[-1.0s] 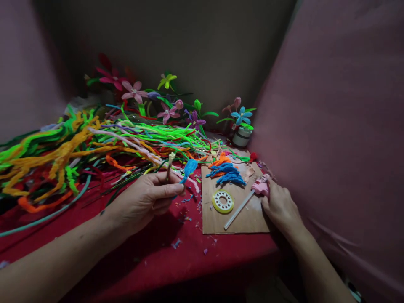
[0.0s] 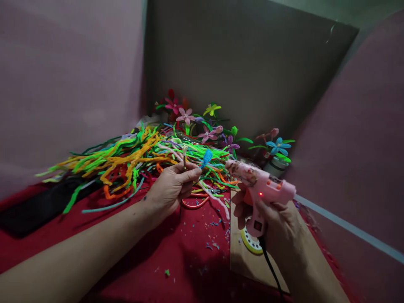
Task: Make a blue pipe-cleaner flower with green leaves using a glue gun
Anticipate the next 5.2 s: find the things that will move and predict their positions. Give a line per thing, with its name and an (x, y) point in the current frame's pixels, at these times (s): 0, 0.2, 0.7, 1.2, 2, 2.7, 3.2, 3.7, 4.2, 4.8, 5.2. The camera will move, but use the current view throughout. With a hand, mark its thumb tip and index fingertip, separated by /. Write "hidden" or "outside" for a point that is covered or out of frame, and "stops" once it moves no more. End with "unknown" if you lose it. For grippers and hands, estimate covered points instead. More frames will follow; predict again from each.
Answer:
green wire stem with cream stamens: (184, 163) (185, 163) (189, 167) (190, 168) (191, 169) (192, 169) (192, 169) (191, 168) (197, 171) (206, 186) (205, 181)
blue pipe-cleaner petal: (207, 158) (208, 160) (211, 166) (213, 167) (214, 168) (214, 168) (214, 169) (215, 165) (219, 170) (233, 187) (241, 185)
pink hot glue gun: (264, 189) (251, 195) (251, 196) (253, 197) (254, 197) (256, 197) (256, 198) (273, 213) (305, 239) (307, 242) (307, 242)
left hand: (202, 170)/(195, 172) (203, 172)/(196, 173) (206, 177)/(199, 178) (206, 179)/(200, 181) (206, 180)/(200, 181) (207, 180)/(200, 181) (206, 180)/(200, 181) (205, 178)/(201, 177) (210, 185)/(205, 183) (222, 201)/(213, 201) (214, 184)/(216, 197)
right hand: (253, 199)/(241, 201) (242, 205)/(232, 205) (244, 206)/(235, 199) (246, 208)/(240, 222) (246, 208)/(239, 215) (246, 209)/(238, 212) (245, 211)/(238, 210) (268, 224)/(269, 218) (306, 247)/(310, 242) (225, 201)/(224, 206) (231, 192)/(232, 199)

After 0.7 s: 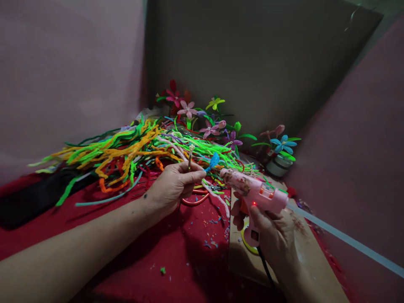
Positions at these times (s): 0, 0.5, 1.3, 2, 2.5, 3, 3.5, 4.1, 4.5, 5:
green wire stem with cream stamens: (189, 162) (191, 163) (192, 164) (192, 164) (192, 164) (191, 163) (198, 167) (207, 183) (206, 177) (207, 178)
blue pipe-cleaner petal: (213, 162) (215, 163) (216, 164) (216, 164) (216, 165) (217, 160) (221, 166) (236, 185) (245, 183) (241, 185)
pink hot glue gun: (257, 195) (258, 196) (260, 197) (261, 197) (261, 198) (278, 214) (308, 242) (316, 247) stops
left hand: (207, 173)/(200, 174) (208, 175)/(201, 177) (207, 176)/(200, 177) (208, 177)/(201, 177) (207, 177)/(201, 177) (206, 174)/(202, 173) (212, 182)/(206, 179) (224, 199)/(214, 198) (215, 181)/(218, 195) (212, 180)/(219, 186)
right hand: (248, 206)/(237, 197) (249, 208)/(242, 222) (249, 207)/(241, 215) (250, 209)/(240, 211) (248, 211)/(240, 209) (272, 225)/(273, 219) (308, 249)/(313, 244) (227, 200)/(225, 205) (233, 190)/(234, 198) (229, 192)/(228, 199)

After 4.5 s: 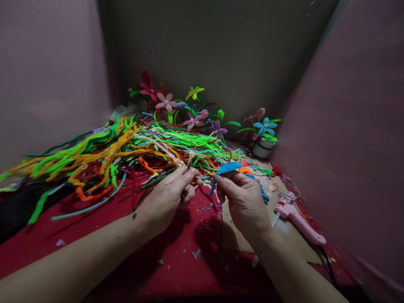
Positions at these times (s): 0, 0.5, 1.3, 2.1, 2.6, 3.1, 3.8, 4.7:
green wire stem with cream stamens: (188, 168) (190, 169) (204, 178) (204, 182) (205, 185) (206, 188) stops
blue pipe-cleaner petal: (227, 168) (224, 171) (223, 172) (223, 176) (225, 180) (226, 181) (218, 172) (223, 176)
left hand: (198, 170)/(202, 183) (195, 171)/(203, 175) (204, 182)/(202, 184) (207, 186)/(201, 190) (209, 192)/(202, 192) (209, 201)/(203, 193) (208, 197)/(202, 194) (211, 198)/(203, 195)
right hand: (216, 177)/(218, 183) (213, 179)/(213, 186) (211, 180)/(210, 185) (207, 183)/(206, 188) (207, 187)/(212, 191) (207, 190)/(213, 192) (207, 188)/(206, 192) (210, 191)/(209, 187)

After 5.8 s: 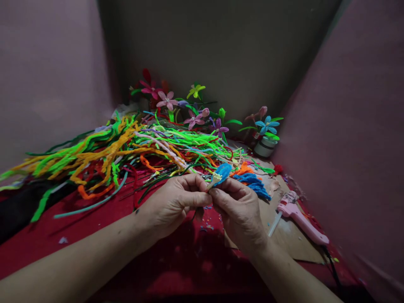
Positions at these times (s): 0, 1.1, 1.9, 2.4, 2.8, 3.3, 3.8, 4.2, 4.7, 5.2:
green wire stem with cream stamens: (208, 189) (209, 189) (199, 175) (198, 172) (198, 173) (199, 173) (214, 192) (214, 192) (215, 191) (203, 175)
blue pipe-cleaner petal: (222, 173) (221, 167) (210, 154) (210, 153) (210, 156) (210, 158) (228, 175) (226, 174) (227, 174) (215, 157)
blue pipe-cleaner petal: hidden hidden hidden (252, 189) (256, 190) (254, 189) (233, 187) (221, 196) (225, 194) (220, 174)
left hand: (214, 200)/(206, 195) (214, 192)/(215, 195) (209, 179)/(204, 180) (205, 177)/(203, 177) (203, 177)/(200, 176) (203, 181)/(202, 177) (220, 197)/(221, 200) (218, 198)/(220, 199) (222, 199)/(220, 203) (208, 183)/(208, 178)
right hand: (210, 192)/(212, 187) (215, 186)/(214, 187) (221, 194)/(228, 211) (267, 194)/(264, 193) (274, 187)/(267, 186) (266, 176)/(258, 176) (245, 192)/(238, 190) (232, 197)/(227, 188) (233, 197)/(227, 188) (302, 219)/(305, 208)

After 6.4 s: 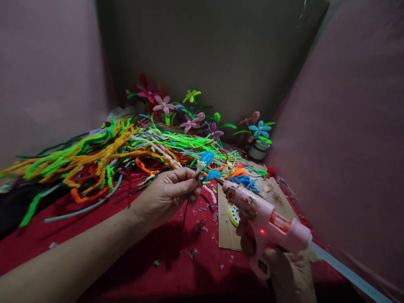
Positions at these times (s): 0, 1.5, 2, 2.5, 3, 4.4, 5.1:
green wire stem with cream stamens: (196, 178) (196, 179) (196, 179) (193, 175) (195, 176) (204, 187) (204, 192)
blue pipe-cleaner petal: (206, 159) (207, 161) (207, 161) (204, 158) (206, 159) (211, 167) (210, 171)
blue pipe-cleaner petal: (213, 175) (213, 176) (213, 176) (211, 173) (211, 174) (231, 183) (229, 183)
pink hot glue gun: (264, 219) (256, 214) (256, 215) (267, 219) (297, 220) stops
left hand: (201, 182)/(198, 186) (201, 183)/(200, 186) (201, 183)/(200, 187) (198, 180)/(195, 182) (199, 182)/(198, 178) (207, 192)/(207, 190) (207, 196)/(203, 196)
right hand: (264, 245)/(241, 213) (254, 238)/(241, 197) (253, 239)/(241, 201) (258, 232)/(250, 203) (296, 227)/(296, 217) (216, 191)/(214, 190) (211, 193)/(209, 182)

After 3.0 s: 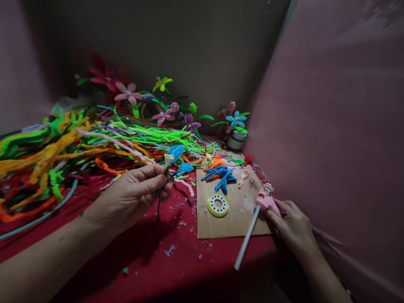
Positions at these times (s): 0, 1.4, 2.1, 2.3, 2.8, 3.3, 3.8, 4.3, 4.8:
green wire stem with cream stamens: (164, 173) (173, 183) (173, 189) (173, 189) (173, 190) (172, 194) (176, 201) (175, 198) (174, 193)
blue pipe-cleaner petal: (175, 153) (180, 162) (178, 165) (177, 165) (174, 166) (174, 169) (171, 177) (169, 172) (165, 170)
blue pipe-cleaner petal: (184, 169) (201, 176) (199, 176) (198, 176) (198, 175) (196, 176) (193, 178) (187, 171) (186, 166)
left hand: (169, 178)/(168, 175) (177, 188)/(177, 187) (177, 193)/(172, 193) (177, 194)/(172, 194) (175, 198)/(170, 197) (176, 206)/(171, 202) (176, 216)/(182, 204) (179, 209)/(176, 202) (177, 197)/(172, 200)
right hand: (268, 208)/(268, 200) (184, 187)/(182, 185) (180, 189)/(176, 177) (180, 188)/(176, 178) (175, 191)/(175, 186) (172, 195)/(179, 193) (175, 203)/(176, 193) (177, 198)/(174, 195) (171, 196)/(167, 206)

